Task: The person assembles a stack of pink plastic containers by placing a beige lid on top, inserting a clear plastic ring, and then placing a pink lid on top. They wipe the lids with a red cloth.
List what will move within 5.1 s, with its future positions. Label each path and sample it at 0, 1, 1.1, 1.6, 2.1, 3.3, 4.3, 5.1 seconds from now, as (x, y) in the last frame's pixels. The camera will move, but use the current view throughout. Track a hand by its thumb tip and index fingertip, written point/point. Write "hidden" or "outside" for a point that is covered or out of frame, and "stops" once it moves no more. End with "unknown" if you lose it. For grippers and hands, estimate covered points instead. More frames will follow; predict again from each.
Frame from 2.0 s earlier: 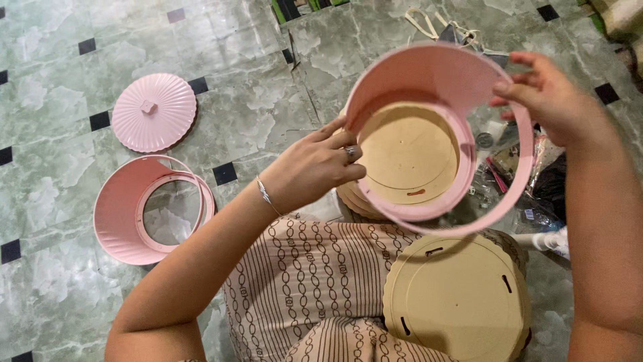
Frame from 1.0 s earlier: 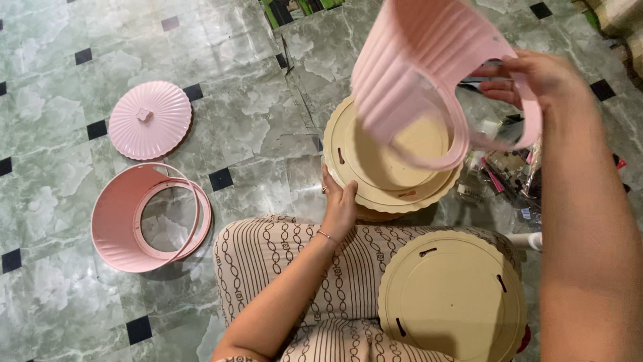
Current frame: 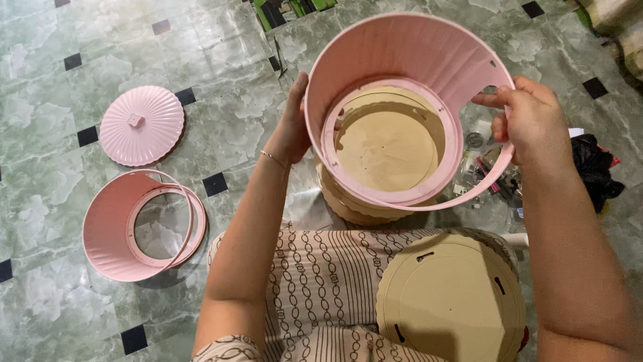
pink ribbed container section: (410, 111) (399, 121) (400, 119) (389, 129) (390, 130) (400, 123) (402, 136) (398, 122)
left hand: (300, 77)/(343, 84) (316, 111)/(331, 121) (317, 108)/(331, 121) (310, 108)/(320, 112) (316, 100)/(323, 101) (325, 124)/(337, 113) (323, 134)/(334, 128) (318, 148)/(323, 136)
right hand: (505, 89)/(490, 90) (457, 72)/(443, 72) (457, 74)/(445, 77) (454, 89)/(449, 97) (442, 114)/(468, 60) (346, 166)/(339, 121) (350, 91)/(366, 68) (474, 79)/(458, 91)

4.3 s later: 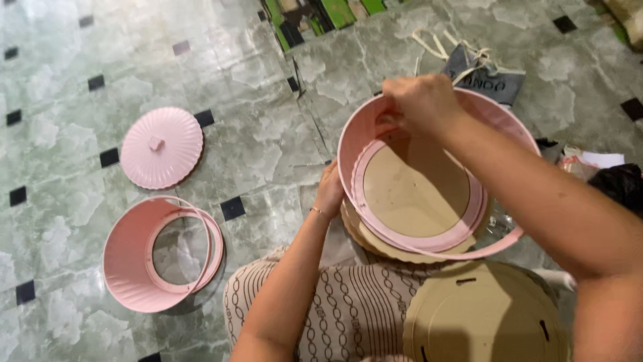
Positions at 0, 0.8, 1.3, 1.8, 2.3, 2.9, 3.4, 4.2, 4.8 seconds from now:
pink ribbed container section: (437, 173) (441, 177) (419, 166) (398, 264) stops
beige scalloped slotted lid: (487, 327) (487, 327) (487, 327) (487, 327) (512, 329) (583, 252) (513, 141) (447, 157) (445, 139)
left hand: (344, 161)/(355, 154) (340, 178)/(345, 163) (323, 133)/(329, 138) (323, 173)/(324, 165) (315, 185)/(316, 173) (207, 234)/(178, 232) (235, 205)/(233, 190) (347, 152)/(347, 150) (345, 145)/(342, 141)
right hand: (376, 121)/(393, 97) (517, 110)/(496, 119) (528, 161)/(492, 175) (486, 239)/(481, 218) (546, 270)/(537, 258) (637, 226)/(640, 215) (601, 136)/(610, 126) (528, 100)/(526, 90) (510, 73)/(508, 65)

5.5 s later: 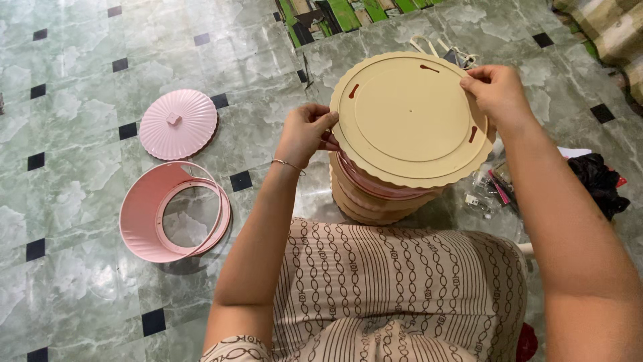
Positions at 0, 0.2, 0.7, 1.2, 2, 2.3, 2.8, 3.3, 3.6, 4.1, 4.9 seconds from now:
pink ribbed container section: (382, 184) (382, 184) (382, 184) (382, 184) (369, 108) (368, 119) (374, 135) (391, 123) stops
beige scalloped slotted lid: (411, 116) (411, 116) (406, 119) (399, 116) (357, 52) (357, 59) (363, 74) (406, 86) (535, 190) (452, 290) (446, 279)
clear curved plastic sheet: hidden hidden hidden (324, 196) (324, 196) (324, 196) (324, 196) (324, 196) (324, 196) (301, 186) (331, 83)
left hand: (335, 112)/(336, 116) (336, 113)/(333, 115) (343, 117)/(326, 116) (335, 122)/(323, 111) (289, 43)/(295, 48) (291, 55)/(297, 54) (301, 77)/(303, 60) (302, 86)/(309, 71) (292, 172)/(274, 171) (281, 205)/(278, 201) (300, 81)/(299, 84)
right hand: (462, 81)/(464, 77) (464, 82)/(467, 78) (459, 88)/(467, 82) (468, 92)/(459, 71) (427, 42)/(438, 28) (423, 47)/(421, 29) (425, 57)/(417, 38) (477, 77)/(471, 57) (539, 190)/(545, 173) (514, 276)/(513, 253) (456, 116)/(449, 98)

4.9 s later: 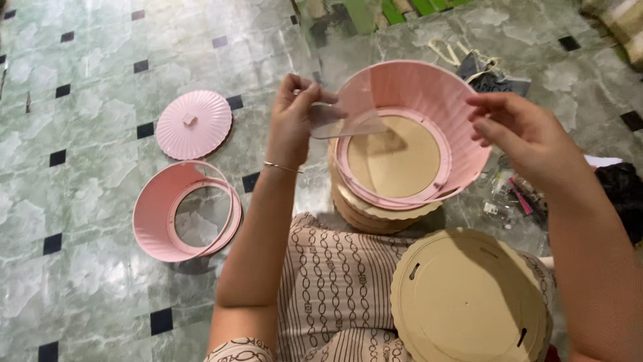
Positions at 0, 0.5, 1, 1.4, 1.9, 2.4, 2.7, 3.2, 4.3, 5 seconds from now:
clear curved plastic sheet: (344, 88) (442, 83) (411, 112) (396, 108) (454, 113) (397, 144) (384, 150) (373, 165) (386, 189) (371, 182)
left hand: (312, 86)/(312, 89) (351, 82)/(351, 76) (329, 97)/(316, 70) (317, 98)/(316, 87) (394, 114)/(408, 100) (377, 120)/(381, 126) (365, 129)/(374, 138) (349, 141)/(358, 154) (336, 164)/(349, 175) (354, 148)/(365, 122)
right hand: (481, 126)/(473, 105) (516, 60)/(487, 49) (459, 118)/(441, 97) (444, 119)/(430, 95) (445, 157)/(457, 134) (430, 177)/(424, 161) (425, 182)/(422, 172) (412, 198)/(396, 180) (459, 200)/(439, 194) (555, 155)/(543, 145)

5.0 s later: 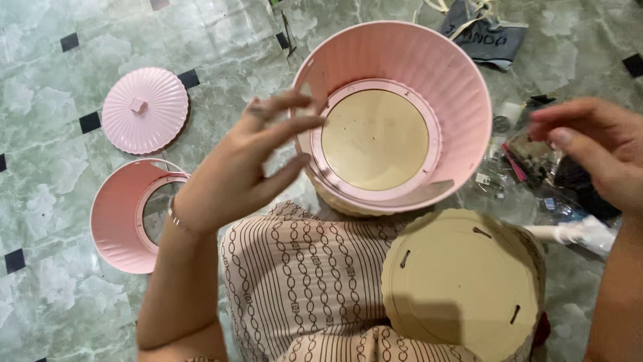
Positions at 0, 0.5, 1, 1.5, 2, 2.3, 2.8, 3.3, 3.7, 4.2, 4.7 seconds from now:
pink ribbed container section: (392, 117) (392, 117) (392, 117) (392, 117) (392, 117) (392, 117) (392, 117) (376, 168) (370, 162) (399, 159) (374, 165)
beige scalloped slotted lid: (460, 287) (453, 288) (496, 309) (434, 140) (395, 110) (389, 112) (377, 107) (393, 73) (390, 68) (385, 71) (377, 69)
left hand: (309, 161)/(320, 125) (369, 288)/(360, 264) (389, 290)/(382, 271) (323, 107)/(323, 89) (308, 80)/(301, 63) (302, 80)/(296, 65) (302, 141)/(284, 115) (304, 78)/(324, 76) (326, 124)/(301, 71) (399, 160)/(401, 141) (351, 115)/(319, 69)
right hand: (556, 132)/(541, 119) (518, 262)/(522, 242) (581, 259)/(585, 234) (534, 114)/(544, 85) (477, 100)/(486, 77) (467, 100)/(484, 75) (464, 86)/(453, 55) (484, 77)/(481, 42) (481, 68)/(471, 37) (474, 56)/(469, 20) (464, 51)/(450, 36)

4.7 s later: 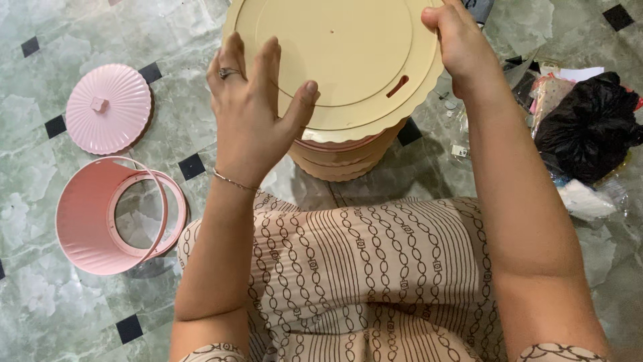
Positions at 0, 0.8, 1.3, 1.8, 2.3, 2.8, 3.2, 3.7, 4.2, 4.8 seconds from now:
pink ribbed container section: (340, 144) (368, 150) (368, 150) (368, 150) (368, 150) (312, 97) (311, 70) (300, 51) (302, 53) (325, 126)
beige scalloped slotted lid: (333, 38) (328, 40) (339, 46) (339, 47) (311, 29) outside outside outside outside (336, 31)
left hand: (310, 91)/(271, 44) (348, 155)/(330, 68) (333, 157)/(335, 75) (334, 154)/(338, 79) (303, 142)/(303, 64) (282, 100)/(278, 18) (303, 68)/outside (302, 42)/outside (300, 36)/outside (309, 94)/(296, 28)
right hand: (432, 14)/outside (424, 16)/outside (406, 145)/(382, 69) (412, 135)/(383, 81) (399, 125)/(381, 42) (354, 77)/(336, 32) (337, 52)/(331, 2) (320, 37)/outside (311, 45)/outside (406, 123)/(400, 89)

